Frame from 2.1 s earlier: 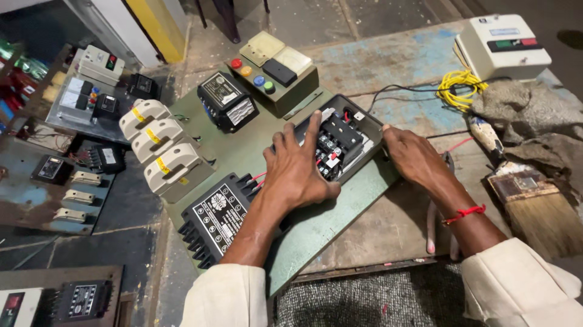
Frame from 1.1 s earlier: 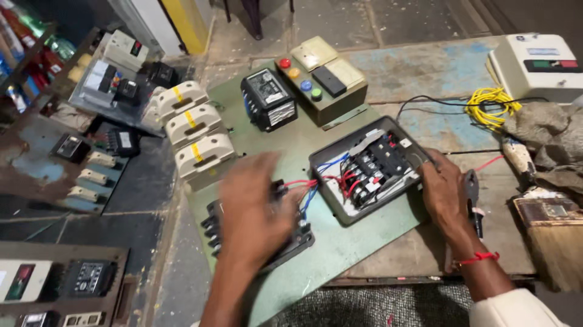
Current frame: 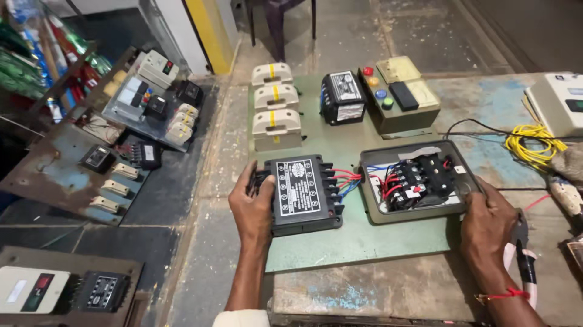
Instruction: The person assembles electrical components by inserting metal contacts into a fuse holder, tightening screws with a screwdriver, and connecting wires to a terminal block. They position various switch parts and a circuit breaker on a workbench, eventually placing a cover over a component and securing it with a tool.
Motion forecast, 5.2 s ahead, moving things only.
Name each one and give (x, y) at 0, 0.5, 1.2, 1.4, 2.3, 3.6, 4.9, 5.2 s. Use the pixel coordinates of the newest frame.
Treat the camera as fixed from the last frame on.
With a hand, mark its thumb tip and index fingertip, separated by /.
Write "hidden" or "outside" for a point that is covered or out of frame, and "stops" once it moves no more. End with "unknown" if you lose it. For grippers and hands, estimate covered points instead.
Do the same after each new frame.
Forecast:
green panel board with mounted electrical components: (344, 159) (327, 149) stops
white starter cover with red and green buttons: (560, 104) (560, 104) (560, 104) outside outside (416, 263) (435, 267) (436, 266)
left hand: (271, 175)/(261, 160) (412, 203)/(413, 164) (532, 150)/(560, 122) (518, 149)/(542, 119) (528, 137)/(523, 101) (410, 314)/(424, 233) (433, 320)/(428, 235) (461, 324)/(442, 234)
right hand: (478, 193)/(473, 177) (447, 185)/(461, 173) (554, 123)/outside (554, 111)/outside outside (543, 283)/(545, 263) outside outside

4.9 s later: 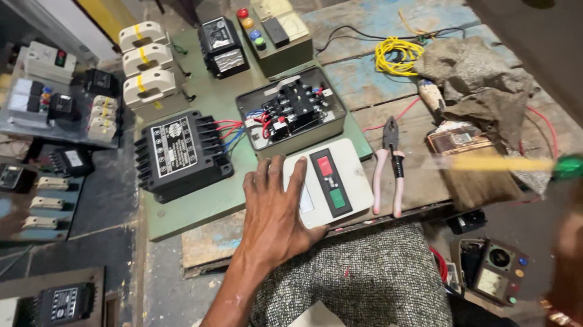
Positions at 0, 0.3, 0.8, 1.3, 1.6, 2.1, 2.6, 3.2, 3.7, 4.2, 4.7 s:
white starter cover with red and green buttons: (323, 184) (322, 184) (318, 184) (321, 198) (317, 206) (317, 205) (312, 199) (303, 187) (300, 188) (299, 189) (300, 193)
green-handled screwdriver with yellow shaft: (547, 164) (466, 157) (452, 159) (463, 170) (429, 157) (362, 149) (355, 142) (402, 193) (391, 195) (385, 194) (386, 197)
small black plastic switch block: hidden hidden hidden hidden hidden hidden hidden (305, 174) (303, 177) (304, 178) (303, 186)
left hand: (323, 229)/(300, 158) (343, 224)/(310, 152) (336, 224)/(317, 150) (341, 237)/(293, 164) (338, 237)/(292, 169) (331, 232)/(293, 203) (290, 222)/(281, 178) (273, 178)/(265, 162) (280, 177)/(269, 160) (282, 179)/(273, 162) (289, 190)/(277, 170)
right hand: outside/(554, 129) (549, 124)/(498, 131) (533, 121)/(501, 146) (547, 145)/(499, 162) (490, 154)/(452, 165) (369, 178)/(360, 165) (363, 171)/(370, 147) (421, 206)/(421, 191) (406, 209)/(406, 189) (403, 211)/(402, 194) (404, 217)/(399, 197)

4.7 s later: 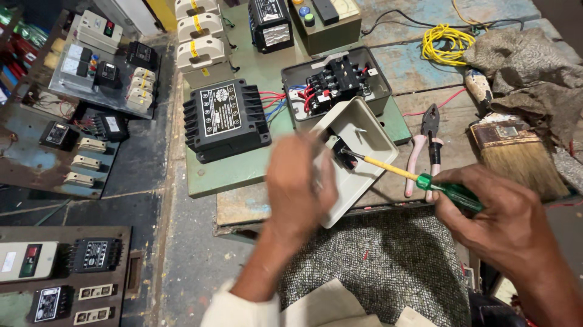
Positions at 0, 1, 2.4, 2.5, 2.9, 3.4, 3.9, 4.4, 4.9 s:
green-handled screwdriver with yellow shaft: (422, 181) (402, 184) (468, 171) (471, 174) (482, 186) (562, 137) (534, 120) (515, 125) (512, 132)
left hand: (329, 156)/(320, 135) (389, 117)/(399, 131) (422, 186)/(436, 174) (419, 192)/(438, 181) (452, 202)/(479, 165) (503, 151)/(535, 121) (464, 158)/(483, 139) (469, 158)/(472, 154) (446, 159)/(462, 139)
right hand: (441, 199)/(438, 179) (403, 193)/(390, 192) (476, 185)/(475, 164) (485, 188)/(479, 169) (512, 151)/(511, 143) outside outside/(581, 87) outside/(556, 86) outside/(560, 97)

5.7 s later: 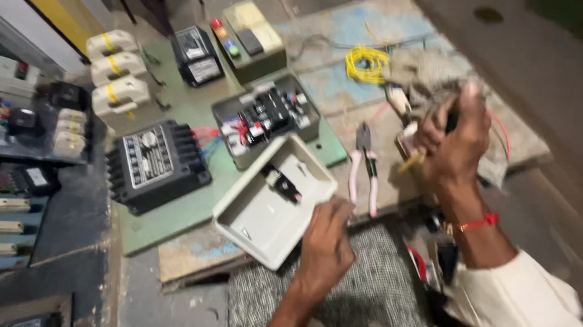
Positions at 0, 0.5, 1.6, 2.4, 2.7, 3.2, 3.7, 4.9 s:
green-handled screwdriver with yellow shaft: (426, 153) (439, 152) (367, 194) (352, 191) (326, 192) (310, 200) (330, 188) (336, 189)
left hand: (342, 227)/(356, 207) (268, 227)/(227, 210) (234, 199)/(221, 183) (236, 197)/(225, 181) stops
right hand: (484, 84)/(456, 124) (470, 111)/(472, 131) (388, 194)/(404, 186) (372, 191)/(386, 178) (356, 172)/(362, 167) (355, 155)/(349, 184) (356, 197)/(365, 177) (362, 209)/(373, 170)

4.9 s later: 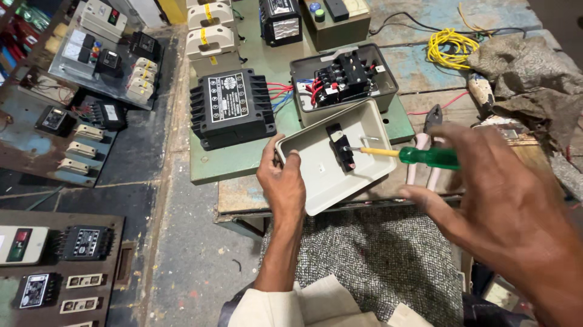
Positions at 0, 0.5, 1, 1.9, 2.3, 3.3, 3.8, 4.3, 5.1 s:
white starter cover with red and green buttons: (335, 157) (334, 157) (332, 158) (345, 162) (353, 161) stops
green-handled screwdriver with yellow shaft: (406, 154) (413, 164) (492, 135) (441, 137) stops
small black plastic switch block: (343, 151) (342, 149) (342, 152) (355, 160) (363, 157) stops
left hand: (295, 156)/(285, 137) (293, 156)/(284, 139) (291, 156)/(285, 138) (301, 171)/(292, 135) (318, 173)/(314, 156) (327, 183)/(341, 160) stops
right hand: (426, 183)/(445, 147) (429, 187)/(440, 154) (498, 152)/(505, 148) (361, 159)/(367, 153) (372, 159)/(373, 152) (375, 159)/(375, 156) (376, 158)/(379, 153) (374, 158)/(379, 159) (373, 159)/(381, 159)

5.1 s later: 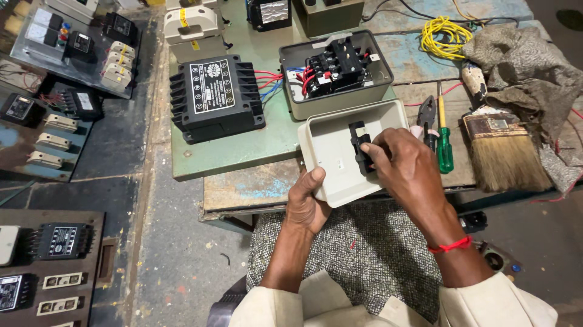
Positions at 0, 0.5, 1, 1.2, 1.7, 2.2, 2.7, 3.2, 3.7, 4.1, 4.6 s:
small black plastic switch block: (363, 149) (364, 149) (363, 148) (365, 148) (365, 148) (365, 146) (365, 144) (366, 147) (438, 130) (429, 147) hidden
left hand: (321, 174)/(334, 150) (320, 173)/(335, 150) (320, 173)/(336, 151) (321, 173)/(336, 150) (319, 172)/(331, 146) (317, 168)/(332, 146) (315, 168)/(329, 144) (320, 171)/(330, 145) (321, 173)/(335, 151) (314, 172)/(334, 153) (308, 177)/(329, 154)
right hand: (370, 149)/(377, 150) (370, 149)/(373, 147) (367, 150)/(376, 149) (374, 149)/(374, 145) (432, 136)/(433, 127) (442, 149)/(445, 142) (442, 140)/(440, 127) (359, 157)/(383, 151) (430, 139)/(447, 137) (416, 154)/(438, 149) (420, 144)/(422, 140)

